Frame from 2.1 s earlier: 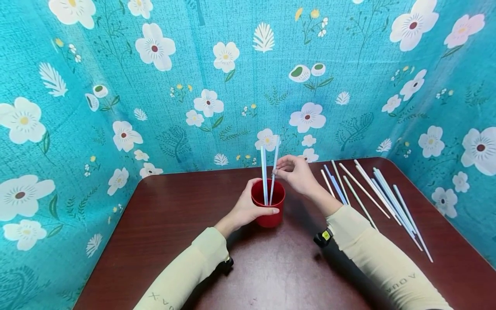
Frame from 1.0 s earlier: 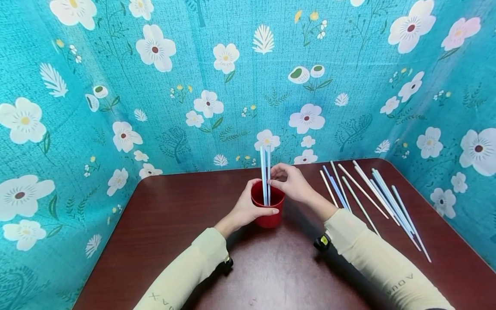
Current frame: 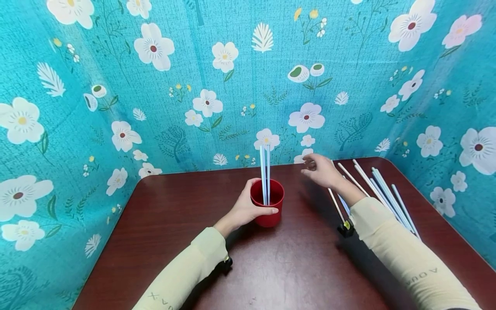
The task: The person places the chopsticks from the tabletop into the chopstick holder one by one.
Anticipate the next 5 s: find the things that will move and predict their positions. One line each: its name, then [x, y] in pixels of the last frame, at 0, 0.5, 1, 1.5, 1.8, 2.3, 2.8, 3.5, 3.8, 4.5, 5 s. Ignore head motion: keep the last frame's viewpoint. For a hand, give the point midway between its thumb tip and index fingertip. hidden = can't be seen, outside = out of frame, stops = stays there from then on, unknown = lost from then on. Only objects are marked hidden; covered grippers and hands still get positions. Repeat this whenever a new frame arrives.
pale pink chopstick: [333, 198] [333, 198] [335, 199] [333, 199] [332, 199] [330, 201] [331, 201] [328, 198] [325, 197] [318, 180] [311, 161]
right hand: [306, 165] [320, 171] [329, 180] [332, 186] [333, 187] [330, 187] [332, 189] [328, 189] [323, 181] [317, 162] [313, 145]

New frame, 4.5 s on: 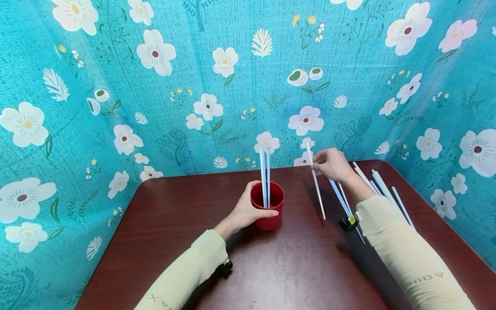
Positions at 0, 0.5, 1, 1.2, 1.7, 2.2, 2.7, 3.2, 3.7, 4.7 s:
pale pink chopstick: [316, 181] [309, 162] [299, 147] [295, 143] [285, 150] [277, 166] [273, 172] [271, 176] stops
right hand: [317, 164] [312, 147] [304, 133] [302, 129] [292, 137] [283, 153] [278, 164] [275, 169] [274, 174] [283, 160]

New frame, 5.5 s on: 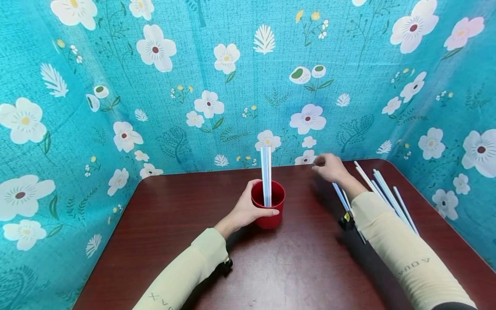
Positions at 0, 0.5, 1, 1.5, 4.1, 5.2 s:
periwinkle blue chopstick: [338, 192] [338, 192] [338, 192] [337, 193] hidden [313, 178]
right hand: [318, 165] [333, 172] [341, 180] [338, 183] unknown

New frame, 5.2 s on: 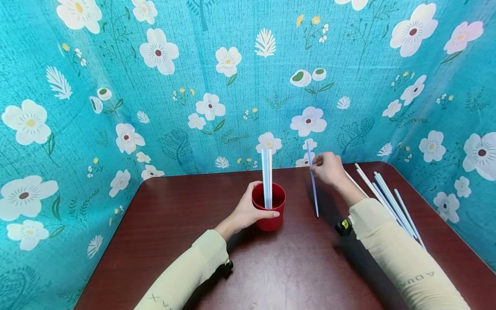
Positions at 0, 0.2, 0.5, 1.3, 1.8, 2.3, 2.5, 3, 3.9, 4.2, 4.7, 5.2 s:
periwinkle blue chopstick: [313, 179] [312, 170] [309, 161] [298, 141] [287, 158] [281, 170] [280, 173] [277, 176] [274, 179] stops
right hand: [318, 165] [317, 157] [316, 148] [305, 131] [293, 146] [286, 161] [285, 164] [283, 168] [278, 174] [278, 174] [279, 172] [294, 165]

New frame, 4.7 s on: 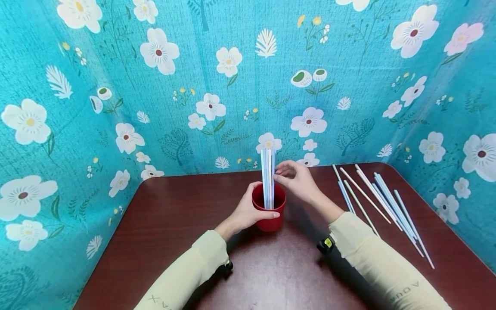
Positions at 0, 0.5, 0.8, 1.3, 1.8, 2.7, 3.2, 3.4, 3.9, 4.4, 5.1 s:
periwinkle blue chopstick: [352, 209] [352, 209] [352, 209] [352, 209] [352, 209] [350, 214] [350, 216] [351, 218] [349, 220] [346, 222] [321, 198]
right hand: [279, 173] [294, 165] [311, 163] [330, 169] [341, 180] [347, 190] stops

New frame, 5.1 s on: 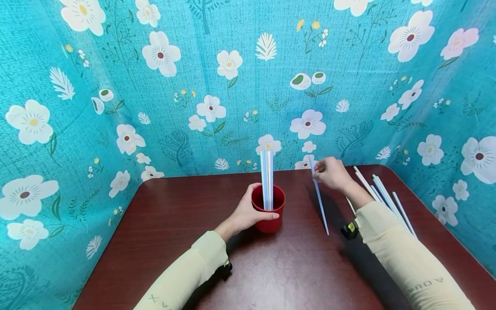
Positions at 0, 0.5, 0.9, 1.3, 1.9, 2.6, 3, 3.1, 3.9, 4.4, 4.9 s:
periwinkle blue chopstick: [319, 196] [311, 183] [305, 167] [305, 148] [291, 165] [281, 176] [278, 178] [278, 178] [276, 181] [272, 181] [271, 180]
right hand: [320, 173] [315, 160] [313, 145] [317, 128] [302, 146] [289, 162] [284, 168] [284, 169] [281, 169] [276, 174] [283, 171]

